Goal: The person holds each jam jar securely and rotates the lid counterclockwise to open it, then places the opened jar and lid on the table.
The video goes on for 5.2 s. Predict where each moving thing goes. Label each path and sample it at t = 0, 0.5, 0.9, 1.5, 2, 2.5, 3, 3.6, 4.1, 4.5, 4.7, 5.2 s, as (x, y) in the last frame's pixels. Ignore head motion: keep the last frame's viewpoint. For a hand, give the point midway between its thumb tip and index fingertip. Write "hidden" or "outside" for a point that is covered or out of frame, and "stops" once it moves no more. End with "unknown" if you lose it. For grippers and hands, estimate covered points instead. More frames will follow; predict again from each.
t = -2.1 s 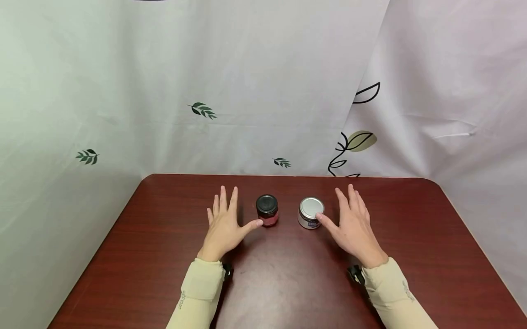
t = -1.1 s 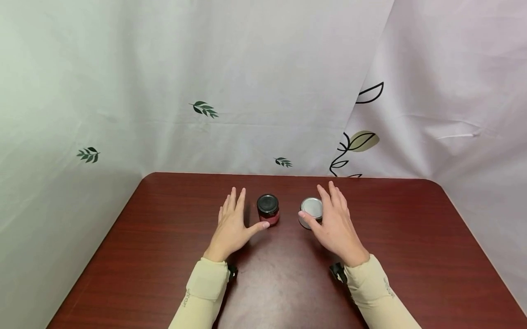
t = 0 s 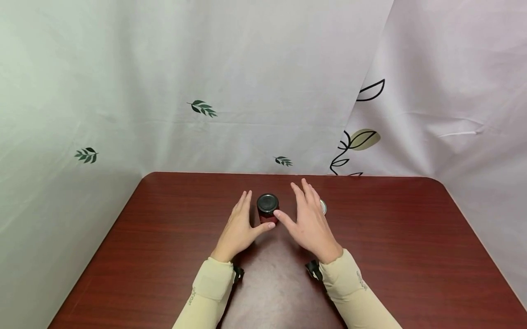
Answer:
right hand: (281, 199) (271, 198) (263, 199) (257, 203) (259, 204) (260, 204) (260, 203) stops

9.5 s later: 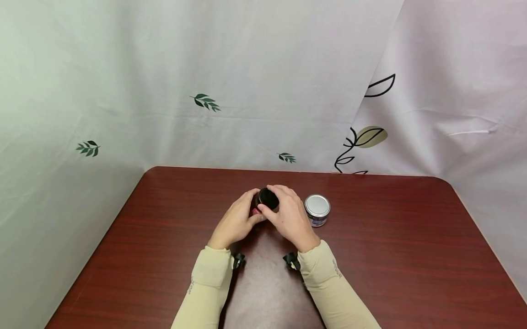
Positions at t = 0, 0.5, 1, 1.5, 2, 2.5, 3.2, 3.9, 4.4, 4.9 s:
left hand: (260, 204) (260, 204) (259, 204) (259, 205) (259, 205) (259, 204) (258, 203) (254, 202) (252, 201) (250, 200)

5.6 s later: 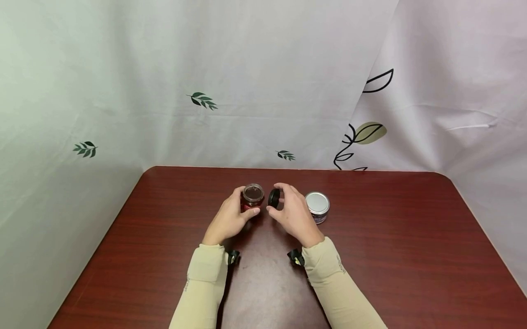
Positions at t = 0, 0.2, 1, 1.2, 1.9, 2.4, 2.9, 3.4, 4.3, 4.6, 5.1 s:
black jar lid with white underside: (274, 198) (274, 199) (274, 201) (273, 201) (274, 204) (274, 205) (274, 207) stops
right hand: (267, 197) (267, 198) (268, 201) (267, 203) (268, 204) (269, 206) (268, 207) (269, 207) (271, 211) stops

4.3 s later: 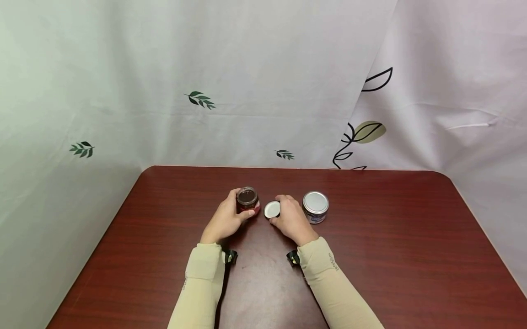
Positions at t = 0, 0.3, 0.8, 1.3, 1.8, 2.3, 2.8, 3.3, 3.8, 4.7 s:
left hand: (243, 201) (243, 201) (243, 201) (243, 202) (243, 201) (242, 199) (241, 196) (239, 194) (240, 192) (248, 191)
right hand: (270, 210) (270, 211) (270, 212) (268, 213) (269, 212) (268, 209) (266, 207) (264, 205) (268, 203) (286, 199)

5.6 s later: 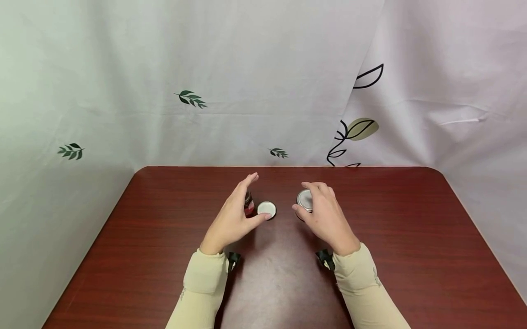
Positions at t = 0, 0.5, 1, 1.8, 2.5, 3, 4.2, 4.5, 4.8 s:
left hand: (260, 195) (271, 199) (279, 203) (286, 206) (297, 207) (302, 210) stops

